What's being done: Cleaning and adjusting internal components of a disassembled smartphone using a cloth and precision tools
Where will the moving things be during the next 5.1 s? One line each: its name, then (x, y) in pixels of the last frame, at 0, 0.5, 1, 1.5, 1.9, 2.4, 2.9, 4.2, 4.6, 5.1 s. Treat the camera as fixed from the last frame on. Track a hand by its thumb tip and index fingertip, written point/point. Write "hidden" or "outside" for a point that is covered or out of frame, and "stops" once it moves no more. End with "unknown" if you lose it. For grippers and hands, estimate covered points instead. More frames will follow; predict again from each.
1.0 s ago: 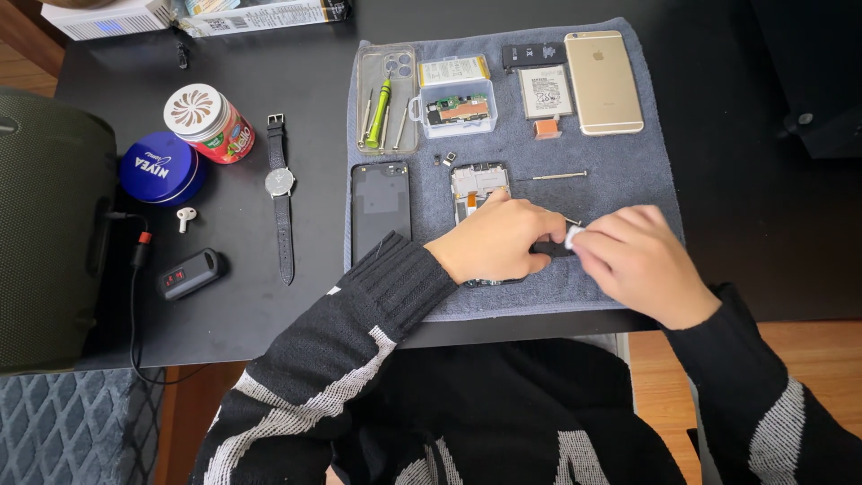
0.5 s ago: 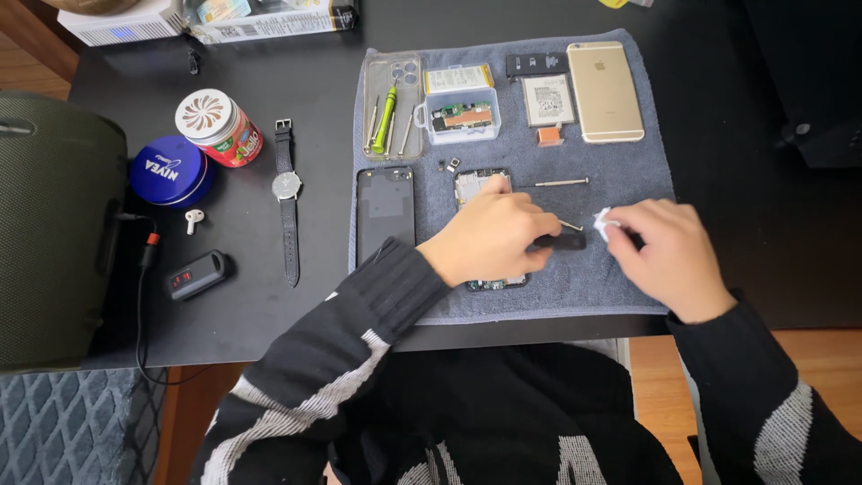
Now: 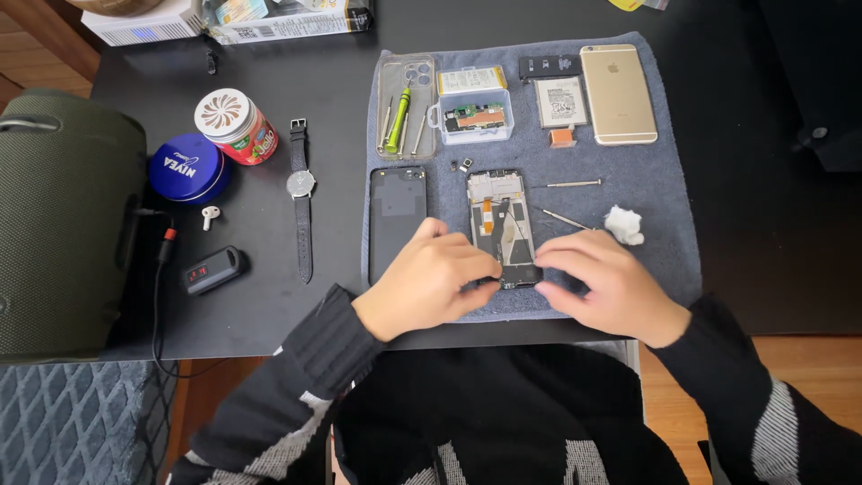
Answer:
left hand: (493, 285)/(490, 280) (463, 264)/(469, 263) (472, 283)/(469, 281) (483, 284)/(476, 284) (484, 281)/(476, 287) (491, 285)/(481, 289) (488, 285)/(486, 293) (483, 279)/(481, 280) (479, 283)/(476, 287) (480, 289)/(479, 287)
right hand: (541, 280)/(534, 266) (534, 279)/(527, 275) (532, 279)/(526, 277) (528, 280)/(525, 280) (530, 280)/(525, 283) (529, 282)/(527, 285) (527, 286)/(526, 286) (528, 283)/(521, 279) stops

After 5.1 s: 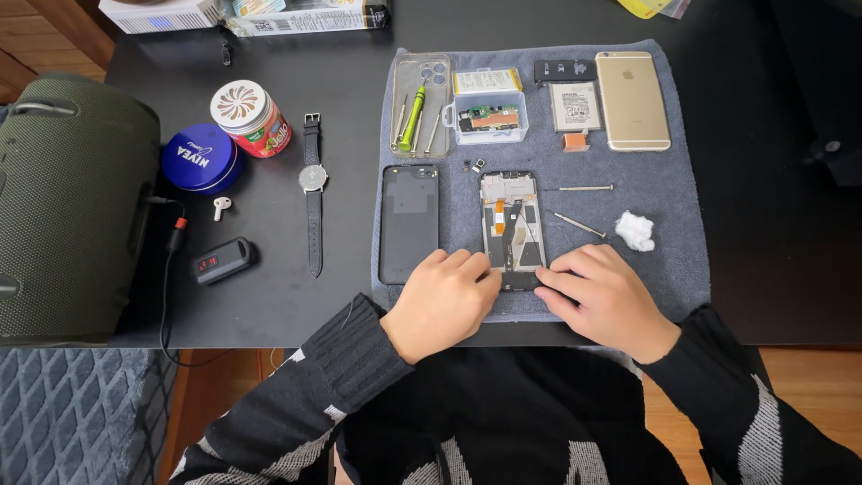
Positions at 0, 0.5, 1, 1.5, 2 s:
thin silver precision screwdriver: (579, 225) (581, 227) (591, 223) (598, 224) (584, 224)
right hand: (545, 283)/(538, 277) (589, 246)/(592, 234) (607, 235)/(613, 240) (616, 235)/(623, 243) (596, 233)/(605, 229)

